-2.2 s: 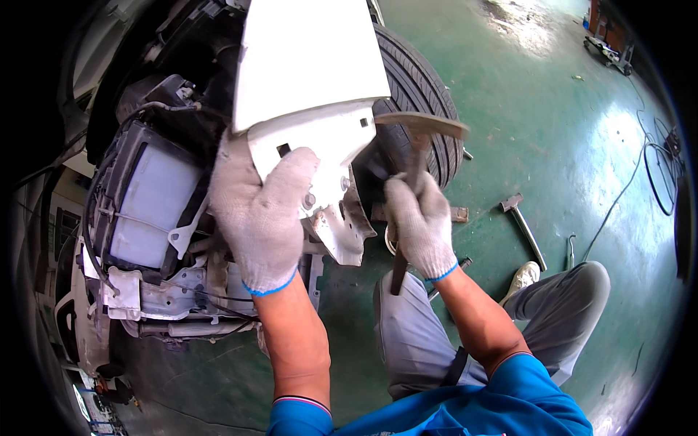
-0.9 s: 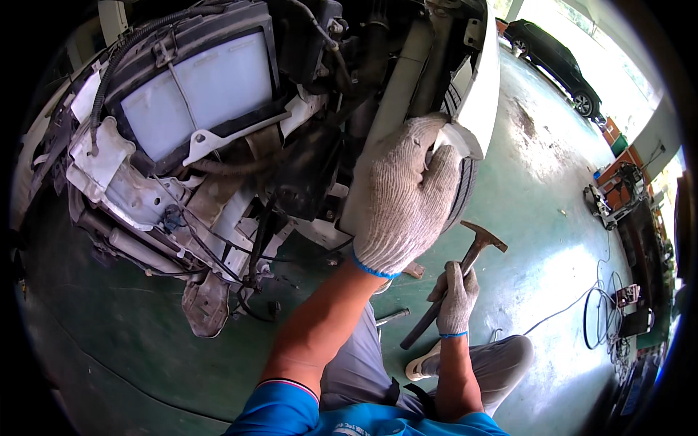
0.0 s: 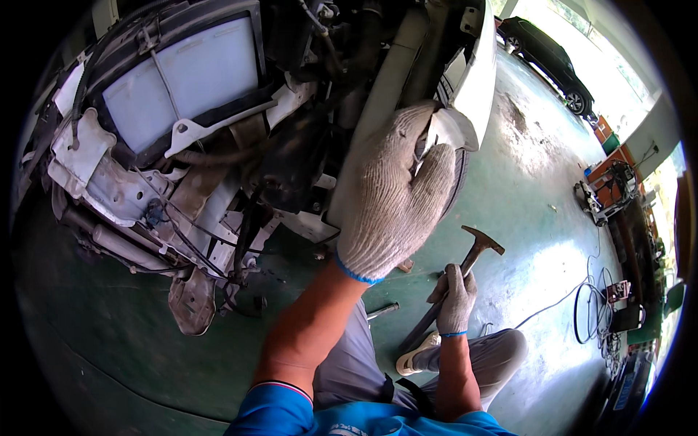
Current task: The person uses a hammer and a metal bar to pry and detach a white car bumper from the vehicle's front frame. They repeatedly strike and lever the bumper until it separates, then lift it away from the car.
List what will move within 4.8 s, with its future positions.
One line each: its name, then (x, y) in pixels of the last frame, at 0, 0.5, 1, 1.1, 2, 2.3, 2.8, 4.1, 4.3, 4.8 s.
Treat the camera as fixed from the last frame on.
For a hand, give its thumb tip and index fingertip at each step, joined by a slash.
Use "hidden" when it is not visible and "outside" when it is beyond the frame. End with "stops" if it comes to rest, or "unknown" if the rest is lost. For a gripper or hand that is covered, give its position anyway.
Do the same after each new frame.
rusty cross-peen hammer with metal handle: (460, 272) (471, 274) (457, 290) (454, 289) (423, 310) (427, 312) (422, 318) (416, 325) (412, 324) (395, 335)
left hand: (452, 144)/(442, 111) (401, 120)/(417, 102) (390, 115)/(406, 102) (380, 113)/(404, 101) (440, 151)/(434, 114) (444, 135)/(446, 108) (422, 103)/(439, 82) (408, 131)/(424, 100) (444, 158)/(436, 114) (433, 172)/(422, 134)
right hand: (454, 265)/(447, 276) (466, 266)/(462, 274) (452, 282)/(451, 286) (445, 285)/(445, 288) (417, 313)/(419, 310) (420, 316)/(422, 314) (420, 330)/(420, 324) (405, 330)/(406, 325) (405, 333)/(406, 322) (398, 346)/(393, 338)

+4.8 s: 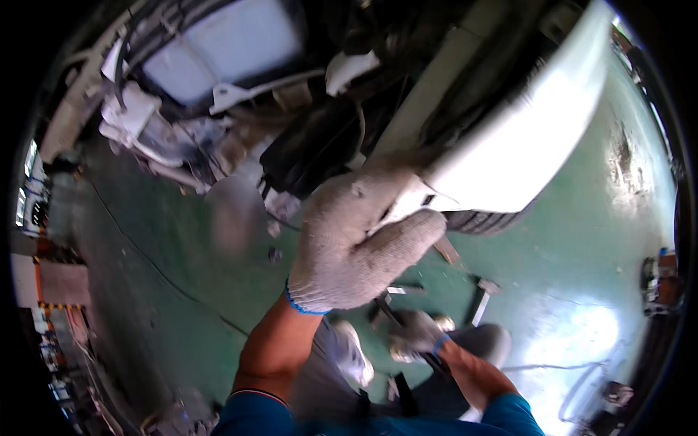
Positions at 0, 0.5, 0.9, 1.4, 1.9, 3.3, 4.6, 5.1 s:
rusty cross-peen hammer with metal handle: (395, 320) (547, 420) (610, 44) (556, 52) (512, 16) (482, 13) hidden outside
left hand: (435, 224)/(445, 168) (328, 278)/(335, 256) (456, 239)/(465, 231) (420, 259)/(438, 227) (394, 272)/(411, 219) (386, 263)/(402, 217) (373, 258)/(390, 214) (361, 245)/(378, 220)
right hand: (390, 332)/(393, 321) outside/(543, 428) unknown

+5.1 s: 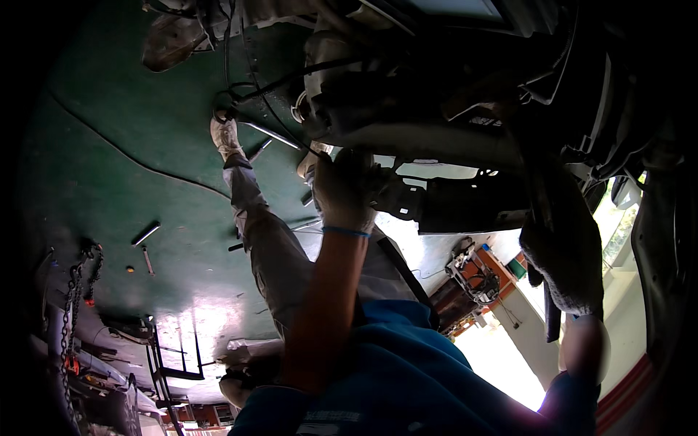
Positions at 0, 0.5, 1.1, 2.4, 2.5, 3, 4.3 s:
rusty cross-peen hammer with metal handle: (537, 196) (479, 296) (359, 243) (381, 212) (373, 255) (385, 198) (347, 192)
left hand: (323, 148)/(346, 141) (427, 108)/(439, 128) (516, 212)/(502, 207) (513, 231)/(496, 224) (512, 231)/(497, 226) (510, 227)/(490, 222) (427, 179)/(452, 185)
right hand: (528, 221)/(532, 147) (439, 306)/(449, 289) (341, 248)/(343, 227) (356, 212)/(368, 209) (357, 227)/(369, 225) (360, 202)/(370, 198) (336, 190)/(344, 189)

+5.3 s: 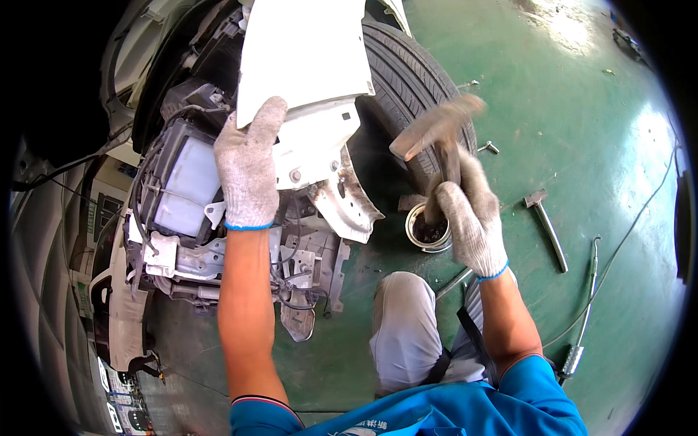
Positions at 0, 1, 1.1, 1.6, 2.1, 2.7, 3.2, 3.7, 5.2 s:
rusty cross-peen hammer with metal handle: (447, 169) (385, 139) (373, 150) (410, 147) (420, 160) (517, 300) stops
left hand: (280, 102)/(273, 100) (274, 104)/(272, 101) (273, 106)/(269, 102) (278, 104)/(267, 101) (275, 106)/(268, 103) (273, 98)/(273, 96) (252, 121)/(229, 104) (272, 155)/(293, 158) (289, 114)/(279, 125)
right hand: (434, 190)/(434, 162) (372, 161)/(378, 155) (349, 167)/(357, 158) (383, 153)/(383, 157) (401, 163)/(405, 165) (515, 300)/(517, 301) (434, 182)/(431, 180) (320, 201)/(315, 200) (580, 332)/(572, 336)

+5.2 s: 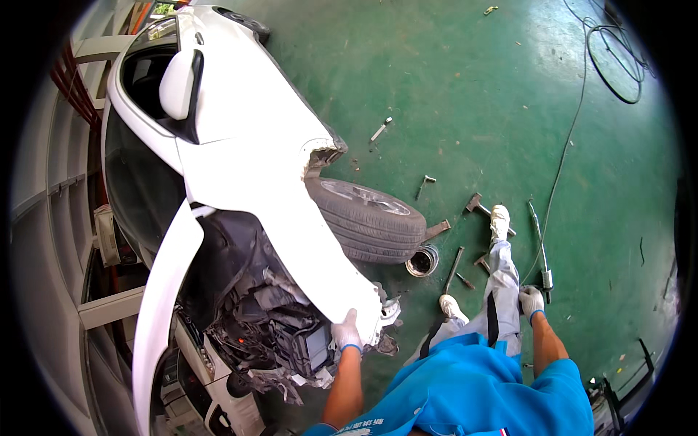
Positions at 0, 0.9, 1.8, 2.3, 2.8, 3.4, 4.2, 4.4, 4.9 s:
left hand: (354, 312)/(347, 310) (360, 320)/(345, 329) (378, 315)/(361, 340) (352, 78)/(346, 87) (445, 160)/(449, 167) (451, 108)/(457, 105) (470, 125)/(475, 123) (465, 127)/(471, 125) (493, 135)/(497, 136)
right hand: (519, 295)/(518, 295) (530, 261)/(529, 262) (514, 125)/(513, 127) (493, 40)/(495, 44) (416, 7)/(417, 9) (355, 39)/(357, 43) (396, 40)/(399, 43) (407, 47)/(407, 50) (392, 55)/(394, 58)

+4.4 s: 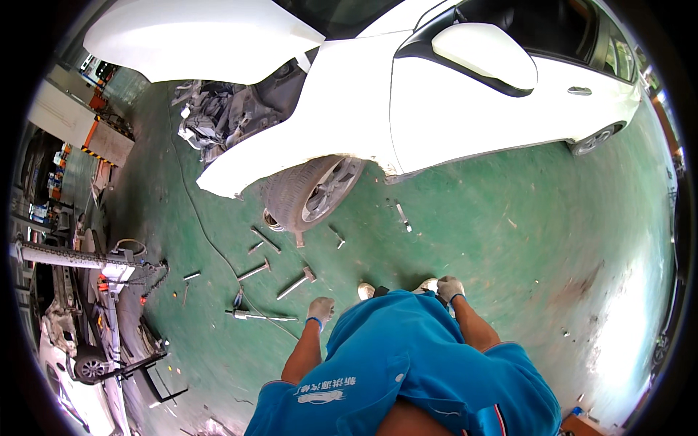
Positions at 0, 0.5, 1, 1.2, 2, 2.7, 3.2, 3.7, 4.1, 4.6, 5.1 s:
left hand: (332, 301)/(330, 306) (322, 317)/(318, 320) (321, 317)/(316, 321) (316, 314)/(313, 318) (280, 287)/(283, 287) (269, 323)/(272, 327) (231, 311)/(231, 312) (238, 293)/(242, 298) (230, 168)/(227, 160) (242, 162)/(240, 158) (241, 161)/(240, 153)
right hand: (438, 287)/(438, 284) (429, 273)/(430, 271) (432, 263)/(433, 262) (422, 261)/(424, 261) (315, 206)/(317, 212) (215, 164)/(225, 161) (220, 160)/(233, 155) (219, 163)/(230, 159) (249, 153)/(250, 144) (244, 156)/(247, 149) (277, 130)/(278, 122)

